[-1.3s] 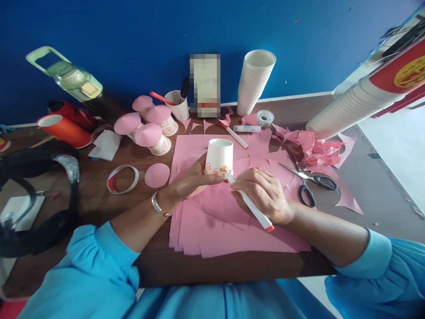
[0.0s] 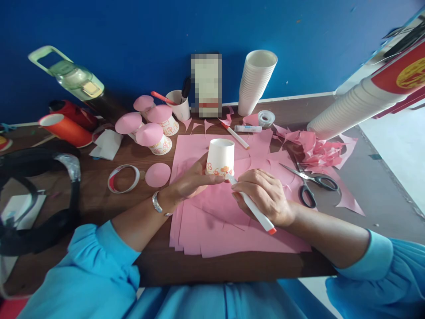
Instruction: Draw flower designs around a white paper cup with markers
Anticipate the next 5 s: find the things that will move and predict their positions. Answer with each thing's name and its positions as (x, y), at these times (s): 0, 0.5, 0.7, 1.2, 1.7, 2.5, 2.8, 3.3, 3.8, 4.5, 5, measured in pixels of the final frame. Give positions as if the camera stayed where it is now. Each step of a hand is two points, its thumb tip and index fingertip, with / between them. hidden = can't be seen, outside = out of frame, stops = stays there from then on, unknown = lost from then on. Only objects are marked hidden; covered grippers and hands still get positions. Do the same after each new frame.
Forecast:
left hand: (228, 180)/(229, 161) (228, 180)/(229, 161) (228, 180)/(229, 163) (228, 181)/(230, 163) (228, 180)/(230, 164) (227, 179)/(230, 162) (226, 179)/(227, 165) (220, 168)/(228, 155) (220, 167)/(227, 157) (224, 174)/(228, 157) (218, 170)/(226, 160)
right hand: (236, 189)/(232, 192) (235, 188)/(230, 192) (235, 189)/(230, 192) (236, 188)/(231, 191) (236, 186)/(233, 190) (237, 187)/(232, 190) (236, 188)/(232, 190) (234, 192)/(231, 189) (235, 194)/(233, 191) (233, 197)/(230, 194) (233, 199)/(228, 194)

